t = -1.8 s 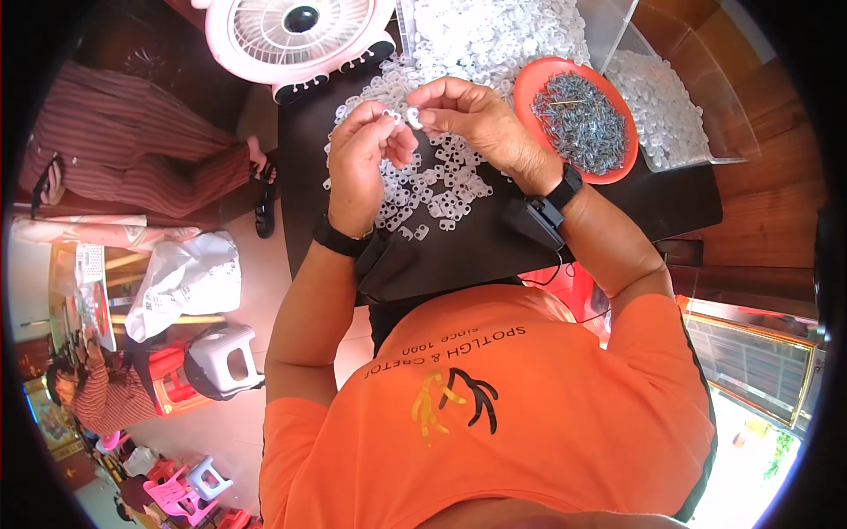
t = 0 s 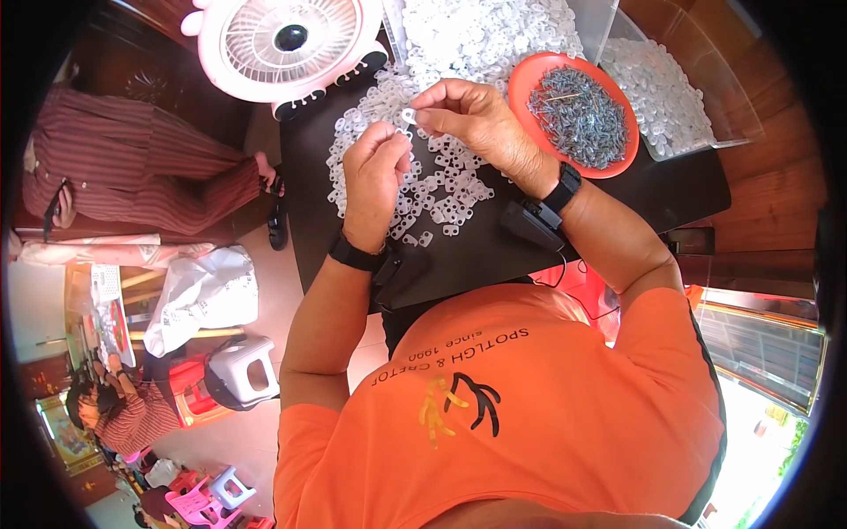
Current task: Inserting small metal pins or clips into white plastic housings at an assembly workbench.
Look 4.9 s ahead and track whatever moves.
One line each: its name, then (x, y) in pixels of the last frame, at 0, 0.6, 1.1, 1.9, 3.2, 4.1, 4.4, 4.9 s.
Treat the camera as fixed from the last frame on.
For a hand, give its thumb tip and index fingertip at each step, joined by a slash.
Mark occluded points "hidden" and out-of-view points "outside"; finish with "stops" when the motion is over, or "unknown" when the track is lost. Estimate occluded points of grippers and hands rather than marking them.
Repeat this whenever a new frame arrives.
white plastic housing cover: (409, 115) (409, 116) (409, 117) (405, 124) (412, 135) (415, 136) hidden hidden
right hand: (422, 119)/(414, 111) (423, 117)/(414, 111) (423, 118)/(415, 112) (414, 146)/(409, 123) (408, 152)/(405, 128) (411, 155)/(402, 134) (414, 157)/(411, 134) (416, 157)/(424, 144)

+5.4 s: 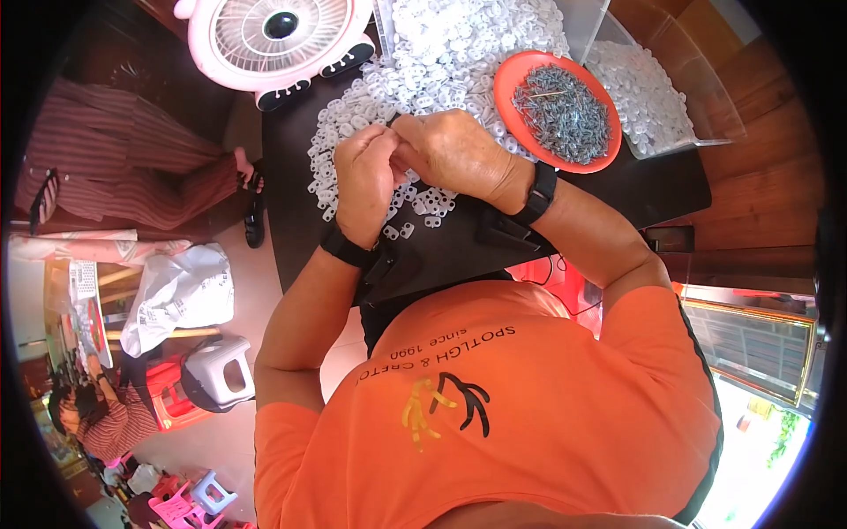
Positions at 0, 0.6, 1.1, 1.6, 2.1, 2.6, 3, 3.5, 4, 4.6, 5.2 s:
white plastic housing base: hidden (387, 128) (390, 115) (665, 19) hidden hidden hidden hidden hidden hidden hidden
white plastic housing cover: hidden (387, 125) (390, 113) (665, 19) hidden hidden hidden hidden hidden hidden hidden
left hand: (391, 130)/(408, 150) (373, 118)/(389, 132) (365, 117)/(384, 132) (403, 124)/(416, 141) (359, 110)/(375, 124) (341, 113)/(359, 123) (367, 116)/(384, 130) (375, 116)/(390, 133) (410, 133)/(416, 145) (394, 130)/(405, 143) (393, 129)/(396, 146)
right hand: (402, 147)/(412, 139) (392, 152)/(391, 113) (397, 131)/(401, 103) (678, 9)/outside (456, 141)/(445, 127) (424, 148)/(425, 143) (423, 149)/(427, 138) (424, 150)/(425, 140) (417, 128)/(413, 122) (430, 123)/(423, 111) (519, 80)/(525, 82)

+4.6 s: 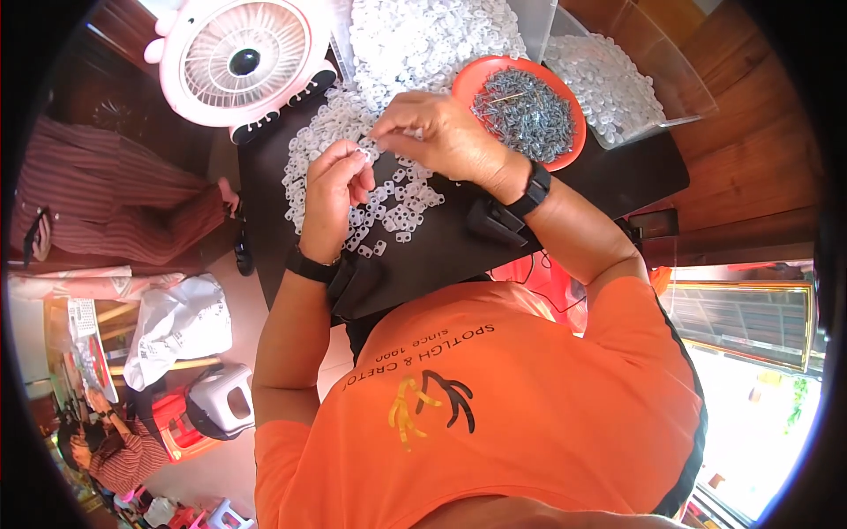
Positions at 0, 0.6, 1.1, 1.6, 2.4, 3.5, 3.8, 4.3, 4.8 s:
white plastic housing base: (367, 151) hidden hidden hidden (356, 145) (330, 137) (331, 138) (358, 144) (366, 148)
left hand: (357, 152)/(369, 163) (356, 151)/(360, 168) (357, 150)/(364, 163) (358, 149)/(365, 162) (358, 150)/(364, 159) (332, 141)/(342, 151) (333, 141)/(341, 153) (356, 149)/(363, 159) (364, 152)/(368, 164)
right hand: (389, 141)/(382, 130) (478, 86)/(485, 86) (486, 82)/(493, 75) (488, 80)/(501, 82) (378, 126)/(375, 125) (386, 188)/(387, 184) (384, 167)/(381, 159) (376, 130)/(362, 126) (371, 130)/(372, 140)

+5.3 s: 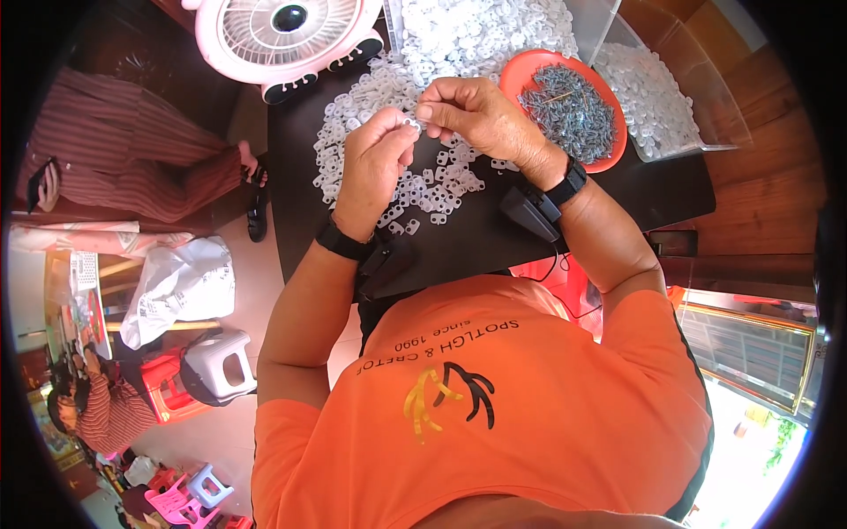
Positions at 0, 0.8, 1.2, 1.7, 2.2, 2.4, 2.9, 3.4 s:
white plastic housing base: (413, 124) (415, 128) (416, 131) (377, 109) (355, 102) stops
left hand: (412, 129)/(414, 143) (416, 133)/(414, 149) (416, 133)/(421, 150) (376, 109)/(385, 124) (356, 106)/(364, 116) stops
right hand: (419, 111)/(420, 121) (420, 117)/(424, 125) (417, 120)/(423, 128) (417, 119)/(416, 116) (436, 115)/(416, 98) (428, 121)/(407, 109) (413, 137)/(393, 125) (416, 138)/(412, 135)

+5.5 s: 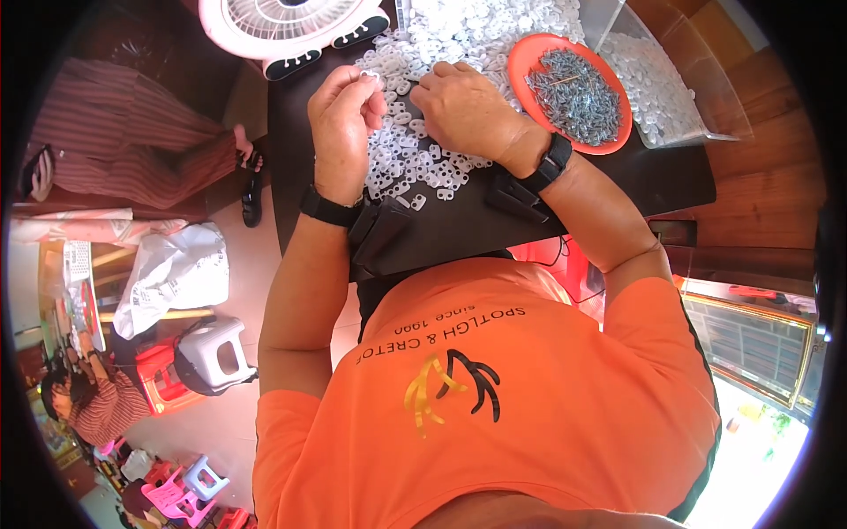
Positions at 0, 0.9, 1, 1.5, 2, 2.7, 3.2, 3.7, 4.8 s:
white plastic housing base: (371, 75) (406, 92) (407, 93) (413, 94) (416, 96) (416, 97) (418, 100) (397, 85) (388, 83)
small metal pin: hidden (424, 78) (422, 79) (416, 84) (415, 89) (416, 89) (416, 93) hidden hidden
left hand: (371, 78)/(380, 89) (408, 94)/(411, 108) (409, 95)/(412, 111) (412, 95)/(415, 114) (414, 98)/(418, 114) (413, 99)/(415, 118) (416, 101)/(420, 120) (396, 89)/(401, 104) (386, 86)/(392, 102)
right hand: (431, 114)/(431, 103) (435, 78)/(431, 80) (433, 75)/(432, 81) (422, 82)/(419, 92) (422, 83)/(421, 94) (424, 82)/(421, 95) (422, 88)/(420, 100) (416, 86)/(411, 91) (424, 93)/(414, 86)

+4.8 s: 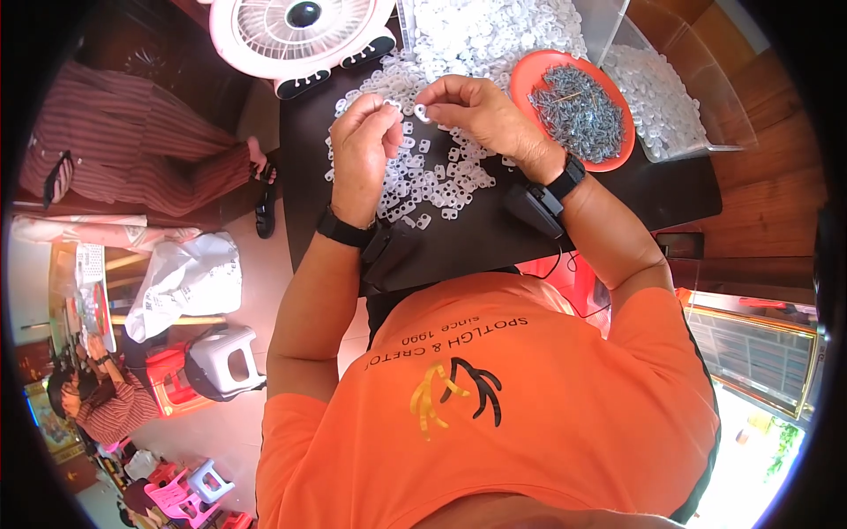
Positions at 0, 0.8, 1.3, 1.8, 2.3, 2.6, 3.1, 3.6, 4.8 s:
white plastic housing base: (393, 104) (412, 116) (415, 120) (416, 119) (416, 118) (417, 119) (422, 122) (426, 122) (416, 114)
left hand: (391, 107)/(397, 123) (412, 119)/(413, 137) (412, 120)/(411, 140) (412, 119)/(419, 135) (403, 111)/(419, 124) (406, 110)/(420, 125) (408, 112)/(425, 125) (411, 112)/(425, 132) (399, 111)/(414, 126)
right hand: (429, 113)/(419, 106) (434, 102)/(421, 95) (434, 104)/(423, 98) (426, 120)/(416, 107) (421, 136)/(414, 107) (416, 139)/(410, 107) (418, 137)/(411, 107) (421, 139)/(418, 115) (418, 130)/(410, 106)

